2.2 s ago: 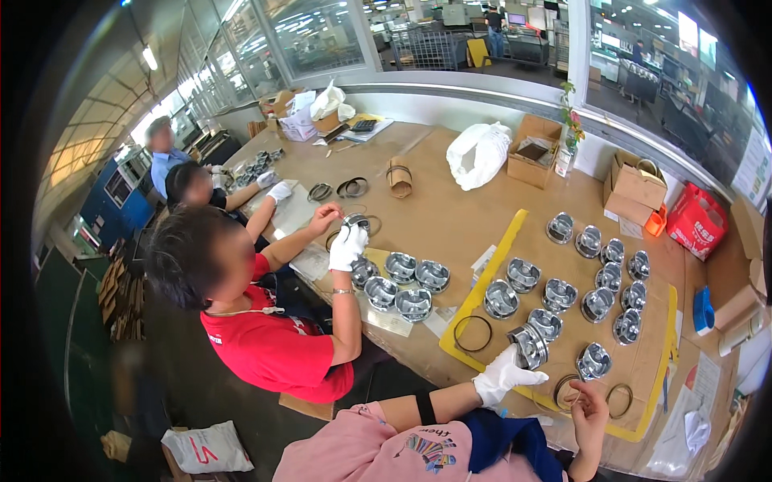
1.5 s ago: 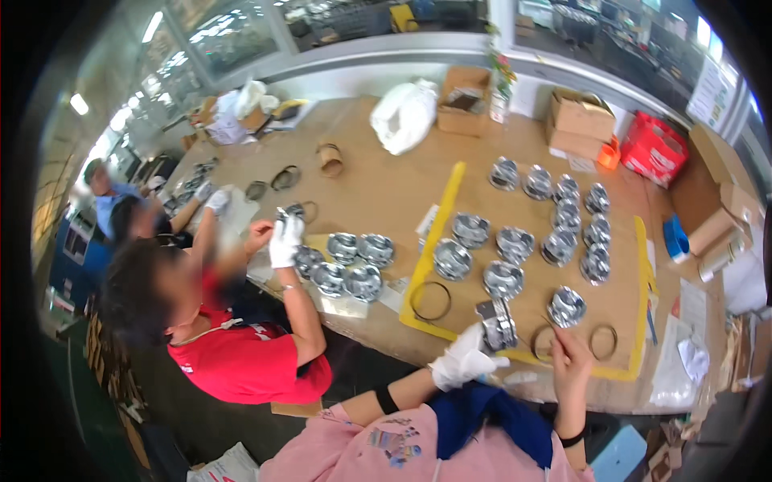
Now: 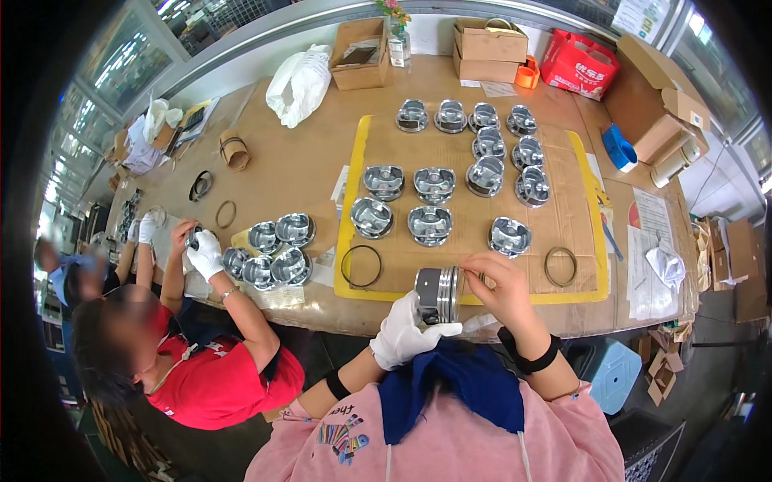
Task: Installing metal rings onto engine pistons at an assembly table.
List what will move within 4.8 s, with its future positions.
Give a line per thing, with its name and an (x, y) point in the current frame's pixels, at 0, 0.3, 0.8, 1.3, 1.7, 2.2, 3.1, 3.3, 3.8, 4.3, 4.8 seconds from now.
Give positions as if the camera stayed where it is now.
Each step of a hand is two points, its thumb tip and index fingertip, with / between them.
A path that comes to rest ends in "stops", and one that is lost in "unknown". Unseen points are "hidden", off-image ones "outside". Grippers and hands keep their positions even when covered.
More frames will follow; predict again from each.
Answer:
silver engine piston: (438, 295) (446, 308) (445, 306) (431, 294) (425, 291) (423, 290) (417, 261) (414, 261) (440, 297) (443, 305) (433, 283)
thin brass-colored ring: (456, 293) (460, 309) (458, 307) hidden hidden hidden hidden hidden hidden hidden hidden
thin dark metal ring: hidden hidden hidden hidden (497, 281) (496, 282) (474, 297) (472, 292) (460, 278) (450, 284) (447, 280)
left hand: (458, 330)/(445, 300) (459, 347)/(449, 318) (458, 343)/(450, 315) (446, 317)/(441, 297) (436, 309)/(433, 293) (434, 307)/(431, 293) (449, 295)/(437, 260) (447, 293)/(434, 263) (459, 331)/(447, 305) (458, 344)/(450, 310) (458, 326)/(441, 285)
right hand: (467, 276)/(467, 265) (471, 275)/(469, 269) (479, 282)/(465, 278) (518, 283)/(526, 279) (514, 282)/(520, 285) (516, 284)/(514, 290) (502, 287)/(497, 280) (504, 293)/(502, 285) (492, 276)/(481, 261) (478, 284)/(465, 272) (486, 304)/(477, 288)

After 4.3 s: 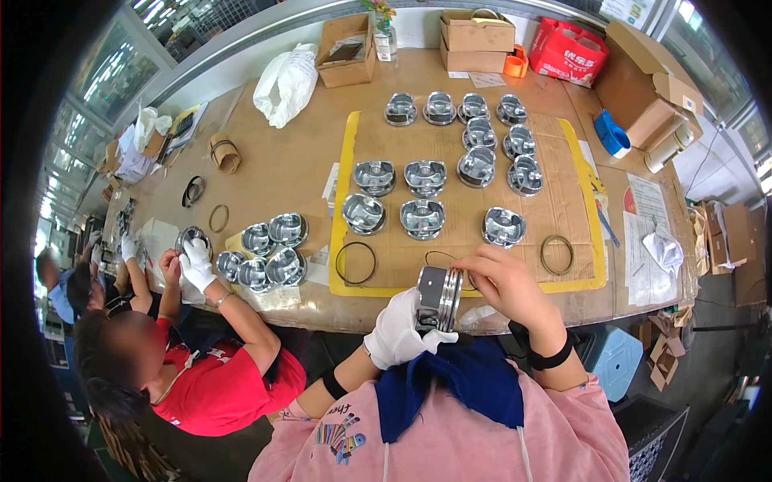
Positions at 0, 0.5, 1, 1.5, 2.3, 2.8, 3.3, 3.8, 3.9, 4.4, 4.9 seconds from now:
silver engine piston: (438, 299) (427, 277) (427, 276) (430, 287) (449, 310) (447, 303) (425, 288) (423, 287) (423, 288) (415, 271) (406, 257)
thin dark metal ring: (444, 277) (442, 274) (438, 271) (446, 284) (461, 312) hidden hidden hidden hidden hidden hidden
thin dark metal ring: hidden hidden hidden hidden hidden hidden (492, 271) (495, 273) (495, 274) (497, 280) (465, 291)
left hand: (455, 338)/(445, 304) (454, 319)/(436, 279) (455, 321)/(436, 277) (455, 315)/(443, 293) (459, 350)/(448, 320) (462, 339)/(449, 315) (442, 310)/(433, 291) (437, 307)/(429, 292) (438, 308)/(431, 292) (440, 295)/(432, 273) (443, 295)/(424, 252)
right hand: (473, 275)/(458, 265) (481, 296)/(472, 280) (463, 307)/(455, 295) (463, 289)/(466, 273) (473, 285)/(471, 281) (483, 283)/(483, 271) (509, 274)/(518, 275) (513, 270)/(512, 274) (515, 270)/(514, 273) (522, 264)/(519, 268) (501, 282)/(500, 276)

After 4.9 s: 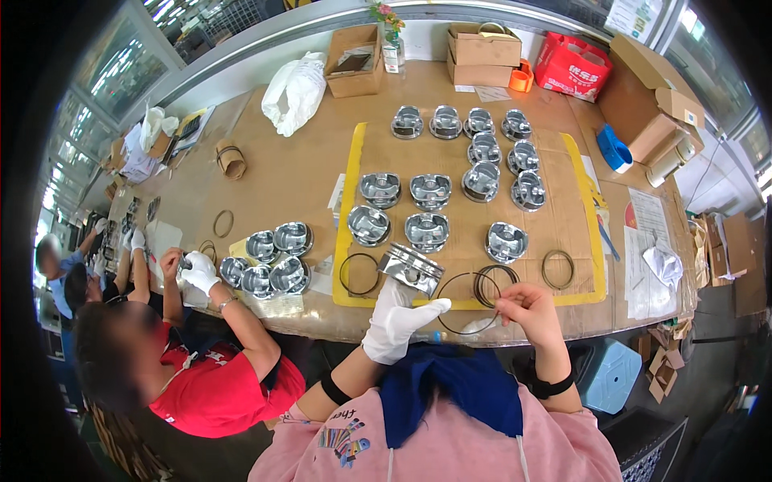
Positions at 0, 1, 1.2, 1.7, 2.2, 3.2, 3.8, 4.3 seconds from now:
silver engine piston: (411, 270) (432, 287) (433, 287) (435, 287) (443, 302) (454, 325) (454, 326) (448, 329)
thin dark metal ring: (468, 304) (443, 282) (444, 281) (447, 282) (458, 299) (466, 329) (466, 331) (460, 335)
left hand: (446, 307)/(429, 265) (458, 327)/(444, 294) (455, 326)/(448, 293) (456, 325)/(451, 294) (465, 332)/(453, 310) (458, 369)/(447, 334) (455, 372)/(447, 334) (437, 371)/(447, 332)
right hand: (503, 295)/(502, 290) (469, 320)/(460, 305) (470, 321)/(461, 305) (469, 321)/(462, 306) (473, 297)/(478, 281) (481, 306)/(482, 301) (484, 323)/(482, 306) (487, 311)/(486, 304)

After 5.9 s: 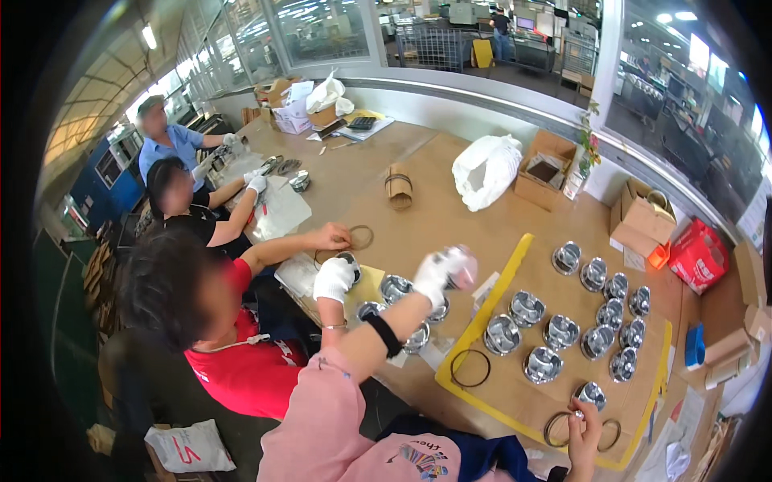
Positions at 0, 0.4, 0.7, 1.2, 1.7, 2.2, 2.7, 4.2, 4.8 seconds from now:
silver engine piston: (456, 268) (379, 223) (385, 221) stops
silver engine piston: (502, 334) (502, 334) (502, 334) (497, 331) (506, 365) (509, 389) (517, 380) (512, 421) (512, 437)
thin brass-colored ring: hidden hidden hidden hidden (602, 429) (605, 430) (531, 436) (524, 427) (519, 443)
left hand: (459, 259)/(462, 255) (378, 217)/(373, 224) (449, 251)/(447, 242) (485, 350)/(489, 328) (501, 348)/(515, 346) (516, 392)/(521, 386) (525, 414)/(529, 389) (513, 455)/(511, 432) (501, 475)/(516, 447)
right hand: (571, 417)/(575, 402) (574, 427)/(584, 413) (567, 447)/(573, 440) (588, 453)/(593, 451) (616, 431)/(616, 433) (612, 426)/(610, 428) (557, 442)/(563, 428) (540, 420)/(547, 413) (543, 428)/(542, 422)

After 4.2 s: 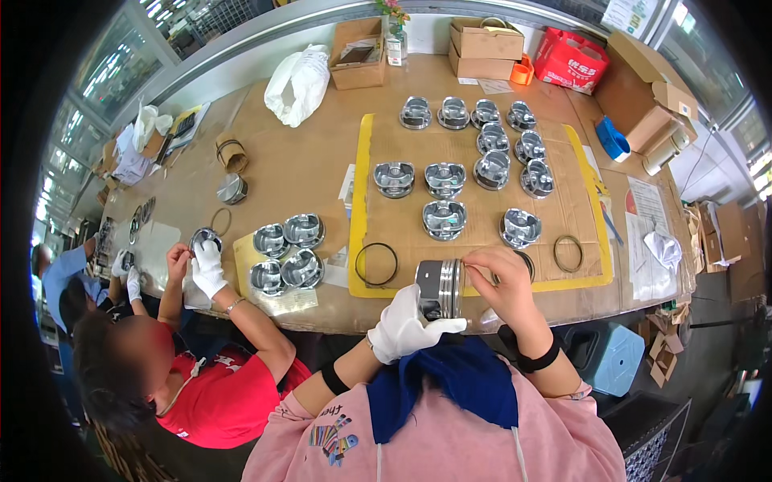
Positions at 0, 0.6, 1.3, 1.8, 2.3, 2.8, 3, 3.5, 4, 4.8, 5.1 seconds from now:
silver engine piston: (439, 289) (451, 306) (434, 291) (430, 288) (432, 290) (431, 288) (435, 292) (444, 301) (442, 296) (436, 278) (437, 279)
thin brass-colored ring: (456, 288) (465, 308) hidden hidden hidden hidden hidden hidden hidden hidden hidden
thin dark metal ring: hidden hidden hidden (509, 271) (509, 271) (512, 271) (509, 270) (455, 278) (462, 266) (447, 274) (448, 275)
left hand: (464, 324)/(447, 301) (466, 352)/(462, 314) (454, 318)/(441, 304) (449, 315)/(443, 292) (450, 315)/(443, 294) (450, 319)/(442, 296) (455, 328)/(446, 306) (462, 339)/(454, 306) (462, 334)/(446, 309) (460, 327)/(450, 285) (460, 327)/(451, 287)
right hand: (470, 272)/(471, 261) (480, 279)/(473, 272) (527, 275)/(535, 271) (524, 273)/(528, 276) (529, 269)/(525, 276) (535, 268)/(529, 271) (532, 269)/(527, 266) (480, 279)/(466, 267) (487, 275)/(477, 257) (471, 311)/(463, 298) (469, 312)/(464, 300)

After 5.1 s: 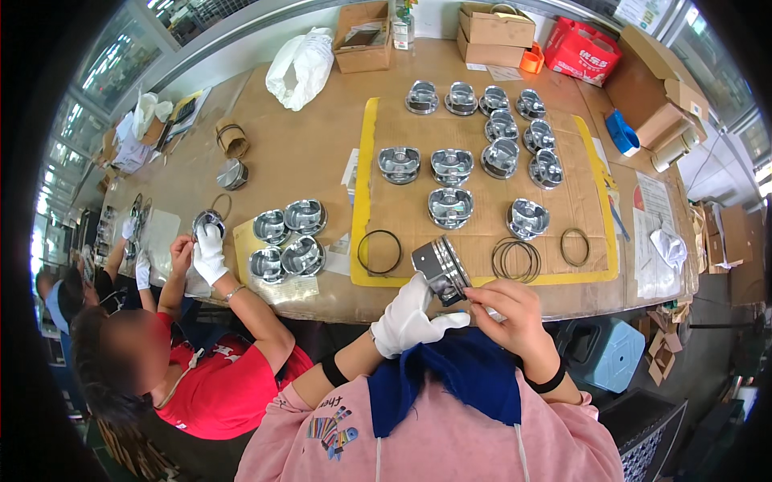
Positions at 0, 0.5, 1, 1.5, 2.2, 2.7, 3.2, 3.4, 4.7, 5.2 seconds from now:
silver engine piston: (442, 270) (448, 283) (454, 299) (462, 307) (447, 286) (439, 273) (400, 242) (404, 243) (437, 267) (436, 268)
thin dark metal ring: (454, 266) (463, 282) (467, 303) (474, 311) hidden hidden hidden hidden hidden hidden
thin dark metal ring: hidden hidden hidden hidden (516, 261) (516, 262) (479, 261) (471, 270) (446, 261) (448, 262)
left hand: (465, 321)/(456, 279) (462, 319)/(457, 293) (466, 341)/(453, 317) (471, 349)/(461, 320) (464, 318)/(453, 305) (462, 304)/(451, 285) (445, 270)/(421, 234) (447, 276)/(424, 240) (461, 308)/(449, 272) (465, 309)/(456, 279)
right hand: (475, 306)/(470, 293) (479, 270)/(482, 256) (481, 274)/(482, 269) (487, 284)/(486, 280) (527, 259)/(535, 258) (535, 254)/(533, 258) (500, 283)/(505, 277) (492, 290)/(498, 282) (473, 292)/(467, 279) (466, 295)/(467, 286)

